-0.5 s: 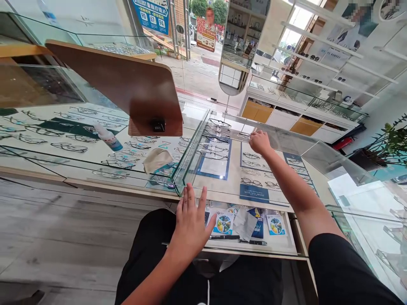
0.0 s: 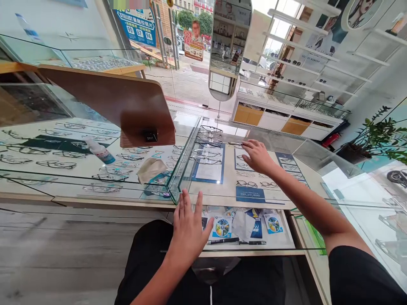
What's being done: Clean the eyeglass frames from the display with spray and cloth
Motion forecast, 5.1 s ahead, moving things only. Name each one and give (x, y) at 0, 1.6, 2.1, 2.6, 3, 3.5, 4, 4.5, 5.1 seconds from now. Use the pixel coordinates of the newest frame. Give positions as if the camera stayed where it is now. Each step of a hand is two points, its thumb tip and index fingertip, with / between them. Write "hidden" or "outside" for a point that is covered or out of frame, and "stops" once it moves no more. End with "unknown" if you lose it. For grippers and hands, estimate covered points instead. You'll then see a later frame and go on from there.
thin metal-rimmed eyeglasses: (207, 160) (207, 160) (207, 160) (207, 160) (207, 160) (207, 160) (213, 161) (212, 160) (228, 231)
thin wire eyeglasses: (239, 144) (247, 152) stops
left hand: (209, 215)/(201, 192) (203, 223)/(198, 195) unknown
right hand: (243, 156)/(240, 149) (243, 157)/(246, 152) (240, 155)/(242, 154) (241, 153)/(242, 154) (232, 165)/(232, 168) (236, 221)/(242, 224) (270, 178)/(272, 170) stops

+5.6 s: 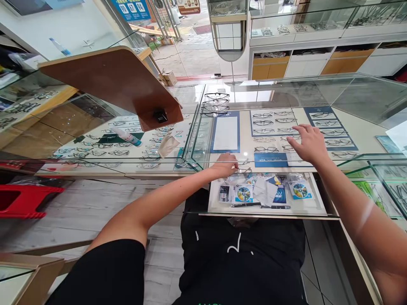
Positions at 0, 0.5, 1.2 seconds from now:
thin metal-rimmed eyeglasses: (242, 170) (230, 144) (229, 142)
left hand: (237, 170)/(236, 170) (228, 146)/(228, 148) (227, 147)/(226, 148)

